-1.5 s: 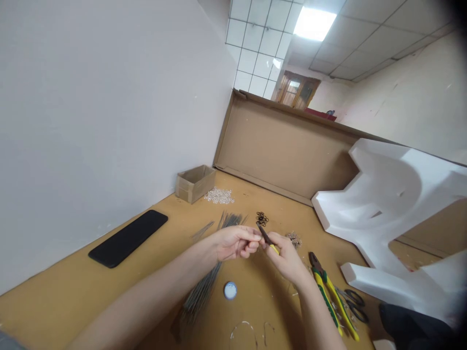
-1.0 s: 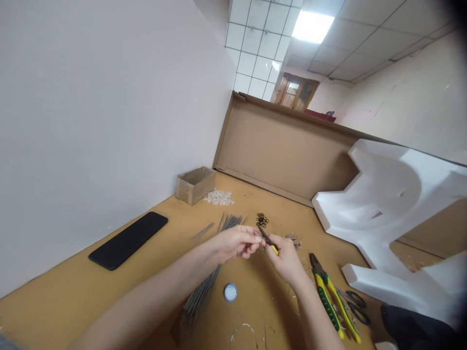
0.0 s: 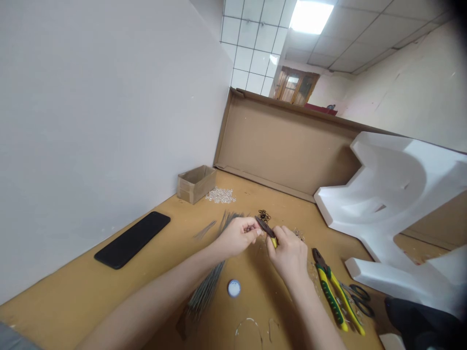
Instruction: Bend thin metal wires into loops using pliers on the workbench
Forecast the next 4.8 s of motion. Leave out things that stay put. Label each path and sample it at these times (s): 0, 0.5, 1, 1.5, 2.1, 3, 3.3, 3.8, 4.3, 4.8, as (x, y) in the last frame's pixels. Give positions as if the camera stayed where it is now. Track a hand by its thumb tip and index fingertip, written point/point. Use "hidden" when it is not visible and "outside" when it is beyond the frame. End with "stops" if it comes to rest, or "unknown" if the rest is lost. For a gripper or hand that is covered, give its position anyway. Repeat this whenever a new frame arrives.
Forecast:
right hand: (271, 236)/(272, 241) (267, 240)/(259, 244) (268, 239)/(265, 242) (268, 241)/(269, 244) (267, 238)/(268, 241) (263, 236)/(260, 245) (264, 237)/(263, 249) (266, 237)/(265, 241) (266, 235)/(264, 241) (263, 237)/(260, 245)

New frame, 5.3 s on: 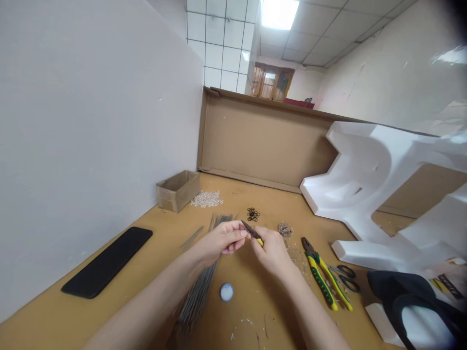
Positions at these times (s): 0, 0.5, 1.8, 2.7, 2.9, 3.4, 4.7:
yellow-handled needle-nose pliers: (255, 235) (255, 232) (271, 229) (271, 223) (262, 229) (259, 231) (260, 235)
left hand: (248, 233)/(248, 239) (250, 230)/(248, 236) (246, 231)/(242, 232) (256, 241)/(252, 243) (253, 242)/(250, 243) (250, 241)/(245, 240) (247, 241)/(245, 241)
right hand: (253, 238)/(252, 243) (254, 235)/(254, 238) (266, 232)/(268, 241) (254, 230)/(255, 232) (250, 234)/(251, 235) (247, 235)/(248, 237) (253, 239)/(259, 249)

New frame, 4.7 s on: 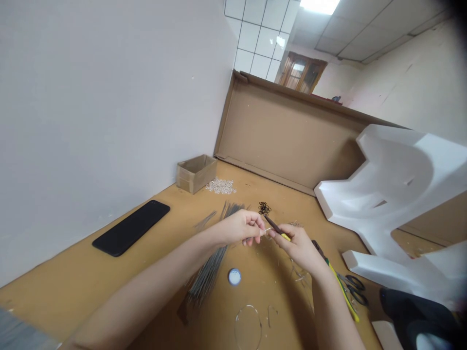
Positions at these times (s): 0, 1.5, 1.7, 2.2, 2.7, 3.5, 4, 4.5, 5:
yellow-handled needle-nose pliers: (279, 230) (277, 224) (276, 225) (276, 228) (277, 230) (273, 223) (289, 217) (288, 227) (282, 225)
small thin metal wire piece: (267, 230) (268, 221) (269, 224) (268, 226) (269, 228) (263, 219) (269, 228) hidden hidden
left hand: (267, 233)/(264, 233) (267, 223)/(270, 225) (267, 223)/(270, 228) (268, 224)/(271, 229) (268, 227)/(269, 229) (266, 222)/(265, 226) (269, 226)/(267, 230) (232, 204)/(229, 204) (209, 202)/(210, 200)
right hand: (272, 232)/(276, 243) (270, 228)/(269, 240) (270, 230)/(272, 247) (271, 229)/(268, 238) (271, 232)/(268, 242) (276, 227)/(277, 232) (289, 221)/(289, 226) (286, 230)/(285, 231) (280, 229)/(279, 229)

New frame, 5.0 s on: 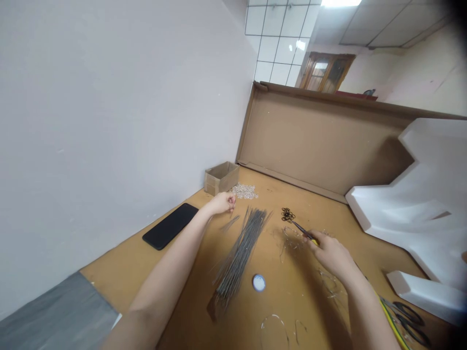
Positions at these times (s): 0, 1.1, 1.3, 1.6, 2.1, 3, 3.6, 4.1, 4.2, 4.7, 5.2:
yellow-handled needle-nose pliers: (308, 234) (313, 234) (313, 236) (306, 239) (316, 275) (328, 293) (323, 286) (321, 282) (320, 285) stops
left hand: (233, 207)/(234, 205) (232, 216)/(232, 217) (237, 211)/(238, 212) (257, 210)/(258, 212) (261, 226)/(263, 230) (270, 251)/(272, 252) (223, 222)/(224, 222) (239, 222)/(240, 223) (257, 229)/(257, 228) (229, 245)/(229, 246) (231, 243)/(229, 242)
right hand: (306, 238)/(304, 238) (309, 236)/(307, 238) (309, 238)/(307, 239) (300, 237)/(296, 244) (313, 274)/(307, 281) (317, 289)/(312, 295) stops

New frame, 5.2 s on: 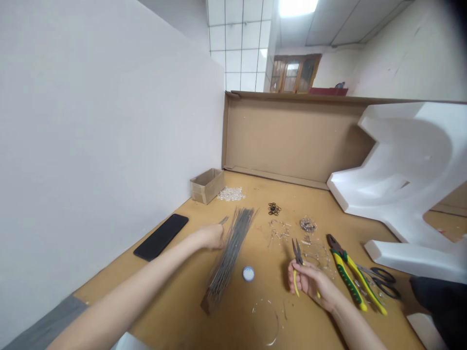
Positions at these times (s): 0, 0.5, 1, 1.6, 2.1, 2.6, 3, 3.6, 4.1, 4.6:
yellow-handled needle-nose pliers: (299, 262) (295, 259) (292, 256) (299, 265) (282, 269) (275, 257) stops
small bunch of thin straight wires: (223, 222) (223, 222) (223, 222) (214, 227) (227, 206) (252, 228) (252, 234) (251, 227) (261, 220) (261, 235)
left hand: (219, 241)/(217, 240) (221, 216)/(219, 217) (225, 221)/(223, 219) (232, 216)/(231, 215) (229, 211)/(228, 210) (259, 236)/(254, 234) (258, 240)/(257, 242) (259, 232)/(257, 236) (267, 224)/(265, 226) (264, 240)/(263, 241)
right hand: (295, 265)/(292, 272) (293, 263)/(292, 269) (294, 263)/(292, 269) (293, 266)/(290, 272) (287, 267)/(288, 262) (255, 243)/(252, 240) (256, 246)/(254, 251) (253, 244)/(250, 249) (260, 241)/(256, 244) (258, 245)/(257, 251)

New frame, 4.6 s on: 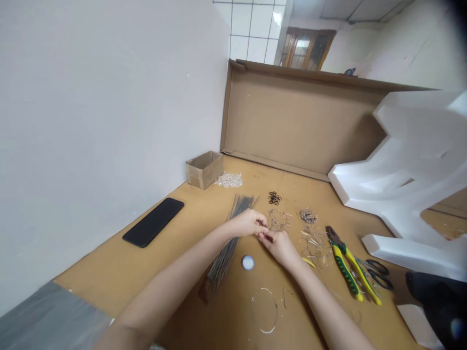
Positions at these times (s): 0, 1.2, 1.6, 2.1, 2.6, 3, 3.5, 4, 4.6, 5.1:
yellow-handled needle-nose pliers: (304, 261) (304, 261) (286, 260) (294, 244) (284, 224) (288, 221) (285, 223) (282, 225) stops
small bunch of thin straight wires: (266, 227) (267, 196) (269, 195) (271, 201) (273, 206) (274, 205) (280, 215) (282, 218) stops
left hand: (266, 230)/(265, 232) (268, 203)/(268, 211) (269, 202)/(269, 210) (272, 206)/(272, 216) (273, 209)/(273, 221) (272, 209)/(272, 220) (278, 219)/(277, 230) (280, 222)/(278, 234) (282, 223)/(277, 235) (278, 223)/(276, 234)
right hand: (259, 235)/(257, 241) (271, 228)/(267, 235) (304, 280)/(292, 255) (302, 251)/(297, 248) (289, 228)/(282, 225) (293, 228)/(285, 226) (290, 230)/(282, 229) (288, 232)/(279, 232) stops

